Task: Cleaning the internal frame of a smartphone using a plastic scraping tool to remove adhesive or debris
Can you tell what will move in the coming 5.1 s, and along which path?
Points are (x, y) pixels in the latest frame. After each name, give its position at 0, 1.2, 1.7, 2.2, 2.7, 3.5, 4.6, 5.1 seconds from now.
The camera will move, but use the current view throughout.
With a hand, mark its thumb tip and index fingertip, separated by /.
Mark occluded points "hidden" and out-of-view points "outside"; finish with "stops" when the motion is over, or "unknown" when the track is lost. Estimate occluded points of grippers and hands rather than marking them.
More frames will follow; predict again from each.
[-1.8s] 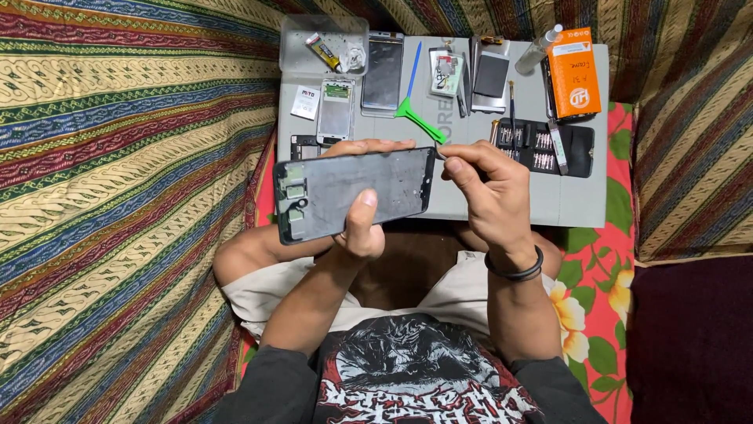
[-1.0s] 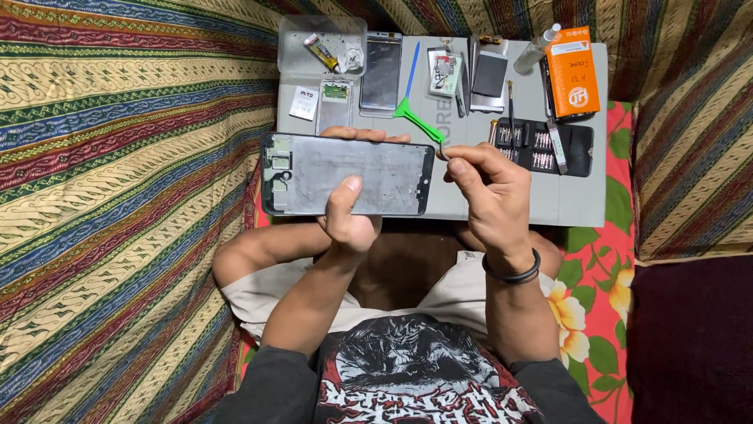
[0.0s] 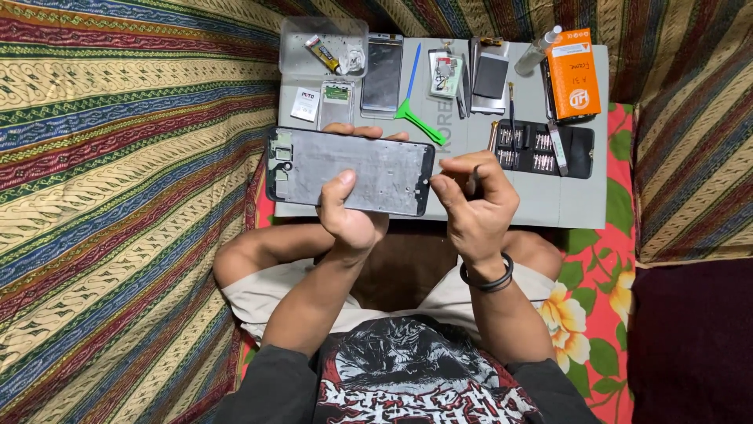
black and gray smartphone frame: (349, 172) (365, 158) (350, 168) (357, 177) (365, 194) (375, 204) (374, 123) (373, 122)
curved metal tweezers: (473, 181) (423, 227) (474, 172) (479, 162) (475, 163) (472, 165) (425, 145) (416, 144)
left hand: (350, 174)/(347, 130) (350, 150)/(365, 117) (349, 171)/(348, 126) (363, 182)/(361, 141) (382, 191)/(374, 152) (394, 198)/(383, 165) (377, 129)/(369, 117) (375, 128)/(369, 125)
right hand: (437, 174)/(446, 164) (409, 203)/(403, 175) (437, 180)/(440, 134) (453, 154)/(442, 147) (444, 173)/(442, 152) (447, 171)/(441, 164) (426, 149)/(425, 143) (416, 147)/(418, 145)

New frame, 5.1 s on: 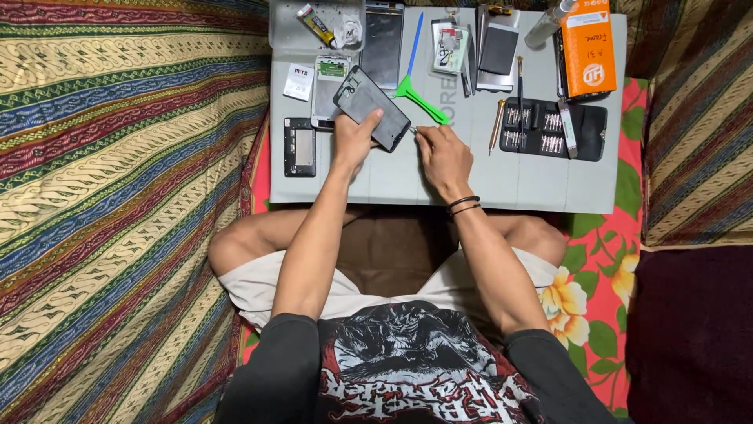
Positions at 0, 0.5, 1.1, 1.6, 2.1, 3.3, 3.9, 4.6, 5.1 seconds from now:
black and gray smartphone frame: (372, 108) (371, 108) (371, 111) (372, 111) (367, 114) (360, 132) (348, 108) (359, 102) (361, 101)
curved metal tweezers: (416, 132) (411, 137) (410, 141) (411, 139) (445, 140) (465, 147) (486, 171) (470, 171) (470, 166)
left hand: (375, 114)/(368, 111) (374, 114)/(370, 113) (373, 118)/(368, 116) (374, 118)/(370, 116) (375, 111)/(369, 108) (394, 136)/(356, 99) (387, 148)/(370, 65) (403, 140)/(381, 61) (403, 138)/(378, 61)
right hand: (417, 135)/(419, 133) (415, 140)/(415, 138) (413, 143)/(413, 141) (415, 142)/(416, 140) (432, 136)/(432, 129) (436, 156)/(449, 136) (498, 170)/(497, 168) (481, 161)/(486, 166) (479, 159)/(485, 162)

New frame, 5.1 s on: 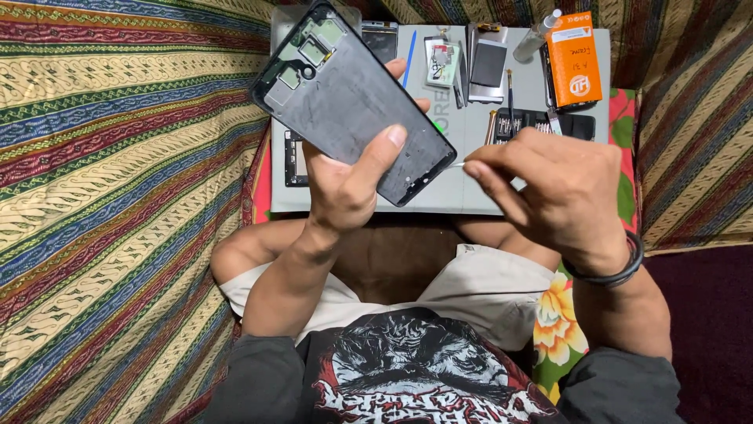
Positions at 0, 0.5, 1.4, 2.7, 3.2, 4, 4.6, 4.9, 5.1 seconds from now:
curved metal tweezers: (462, 164) (462, 165) (461, 170) (459, 172) (450, 174) (448, 173) (447, 174) (455, 165) (440, 165)
left hand: (396, 137)/(370, 65) (399, 137)/(372, 65) (399, 137)/(373, 65) (395, 135)/(358, 61) (395, 135)/(364, 65) (393, 133)/(357, 60) (390, 129)/(366, 56) (383, 120)/(353, 50) (391, 123)/(356, 58)
right hand: (471, 156)/(477, 159) (468, 160)/(475, 164) (469, 168)/(473, 169) (471, 163)/(475, 166) (461, 163)/(470, 166) (458, 168)/(462, 169) (458, 164)/(464, 166) (461, 158)/(466, 162) (453, 155)/(459, 160)

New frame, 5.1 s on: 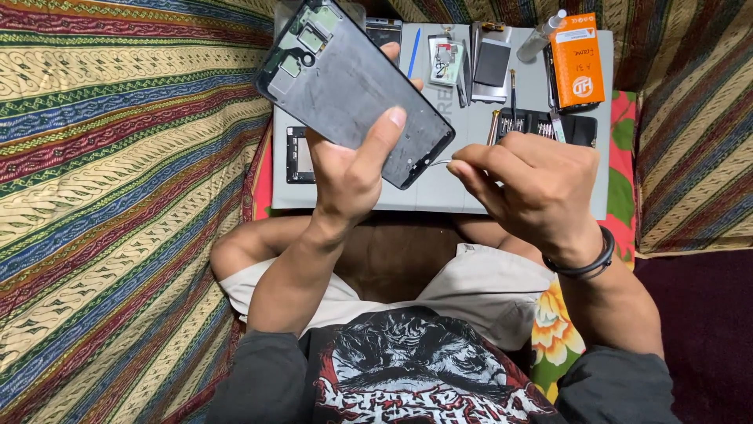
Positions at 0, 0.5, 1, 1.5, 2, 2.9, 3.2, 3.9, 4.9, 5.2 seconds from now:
black and gray smartphone frame: (356, 93) (356, 96) (359, 104) (359, 100) (358, 102) (346, 118) (346, 118) (346, 122) (343, 126) (340, 124)
curved metal tweezers: (445, 163) (441, 161) (439, 163) (439, 157) (428, 172) (427, 168) (431, 164) (428, 163) stops
left hand: (397, 120)/(363, 54) (401, 126)/(370, 63) (405, 130)/(384, 71) (405, 126)/(380, 68) (404, 126)/(376, 68) (393, 127)/(354, 75) (393, 128)/(349, 74) (391, 126)/(352, 75) (387, 127)/(346, 78) (384, 125)/(341, 78)
right hand: (457, 153)/(463, 158) (451, 147)/(469, 159) (451, 154)/(461, 157) (452, 146)/(459, 152) (442, 156)/(455, 161) (439, 160)/(442, 165) stops

